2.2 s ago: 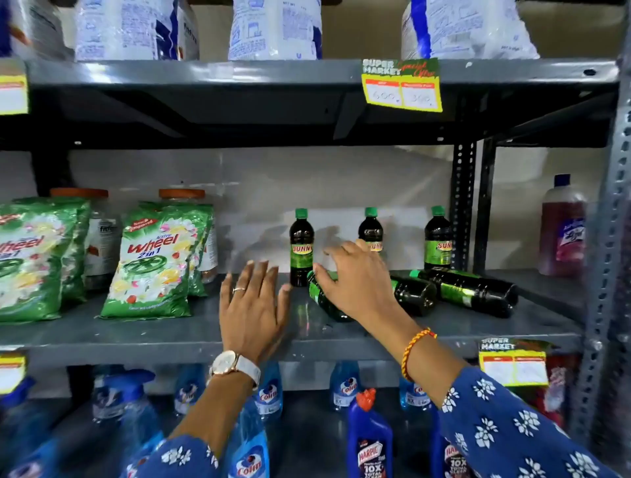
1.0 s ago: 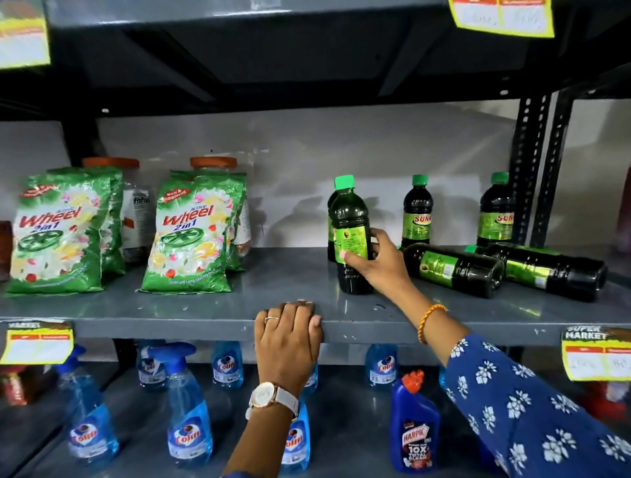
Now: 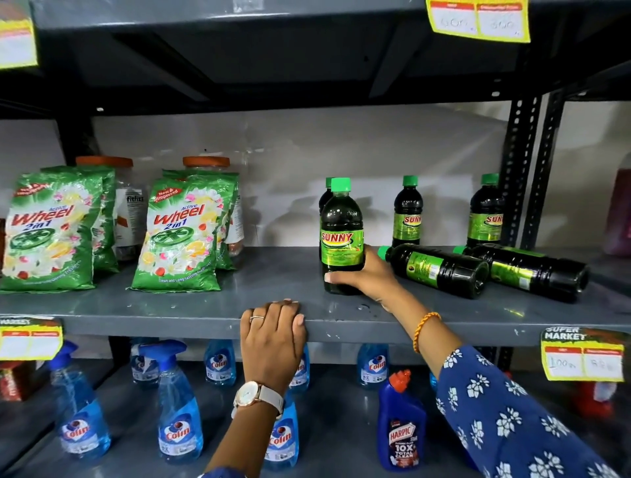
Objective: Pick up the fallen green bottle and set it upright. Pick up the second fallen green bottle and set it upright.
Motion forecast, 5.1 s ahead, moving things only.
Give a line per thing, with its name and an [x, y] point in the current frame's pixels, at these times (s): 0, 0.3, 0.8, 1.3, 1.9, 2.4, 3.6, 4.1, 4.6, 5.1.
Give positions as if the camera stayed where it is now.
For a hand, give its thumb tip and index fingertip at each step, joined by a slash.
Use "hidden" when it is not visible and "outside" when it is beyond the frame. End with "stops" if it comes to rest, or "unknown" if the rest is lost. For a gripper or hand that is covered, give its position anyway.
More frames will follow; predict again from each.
dark Sunny bottle with green cap: [434, 269] [434, 269] [434, 269] [434, 269] [434, 265] [451, 230] [442, 238] [440, 238] [453, 244] [465, 249]
left hand: [295, 307]/[291, 309] [294, 310]/[290, 310] [296, 306]/[289, 310] [295, 308]/[291, 309] [435, 316]/[415, 312] [433, 316]/[415, 312] [431, 315]/[413, 310] [432, 315]/[413, 309] [431, 316]/[411, 314] [433, 318]/[412, 317]
right hand: [326, 278]/[338, 258] [329, 277]/[337, 257] [336, 295]/[344, 271] [336, 297]/[345, 271] [410, 283]/[436, 251] [427, 236]/[444, 229] [428, 269]/[436, 248] [421, 274]/[435, 251] [433, 295]/[439, 271] [446, 304]/[450, 276]

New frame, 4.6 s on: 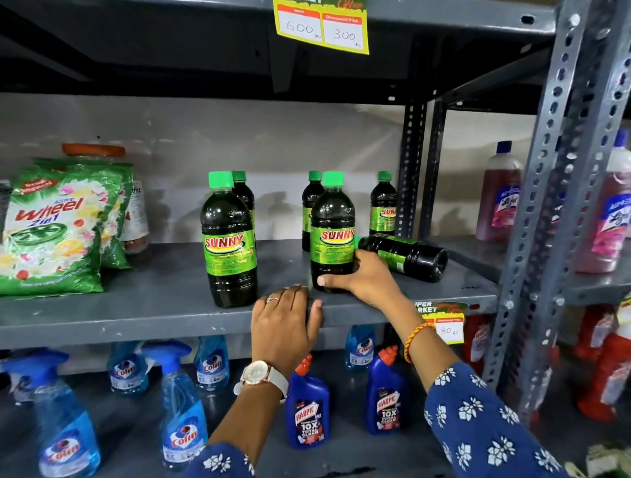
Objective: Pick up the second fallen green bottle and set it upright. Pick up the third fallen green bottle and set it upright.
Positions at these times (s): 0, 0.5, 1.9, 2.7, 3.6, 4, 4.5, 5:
dark Sunny bottle with green cap: [403, 256] [403, 256] [426, 230] [418, 230] [417, 228] [417, 232] [427, 237] [431, 239]
left hand: [314, 302]/[301, 302] [314, 304]/[302, 305] [390, 311]/[389, 301] [390, 309]/[387, 301] [398, 306]/[392, 298] [395, 307]/[390, 300] [389, 308]/[387, 299] [347, 285]/[343, 267]
right hand: [317, 282]/[326, 261] [324, 290]/[333, 264] [414, 245]/[423, 239] [408, 263]/[423, 238] [412, 266]/[423, 243] [413, 269]/[420, 248] [423, 278]/[428, 254] [437, 257]/[466, 228]

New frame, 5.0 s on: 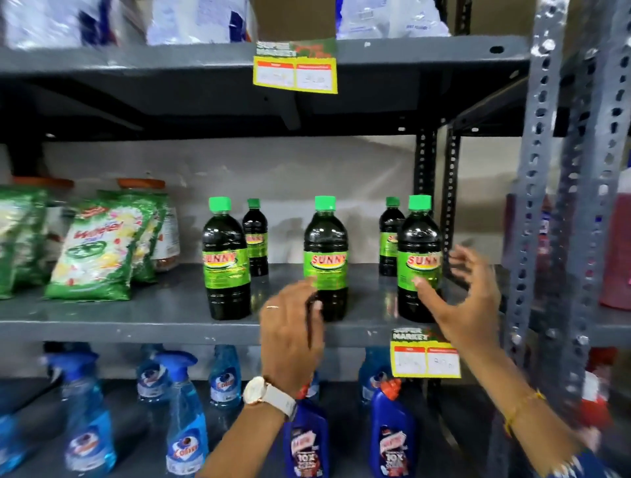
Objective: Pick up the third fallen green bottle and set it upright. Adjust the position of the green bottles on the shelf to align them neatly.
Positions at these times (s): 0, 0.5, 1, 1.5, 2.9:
left hand: [318, 300]/[316, 283] [254, 282]/[193, 265] [251, 284]/[201, 271] [252, 285]/[203, 271] [347, 284]/[308, 275]
right hand: [414, 277]/[446, 249] [298, 309]/[341, 281] [298, 309]/[341, 285] [297, 310]/[341, 283] [396, 303]/[407, 278]

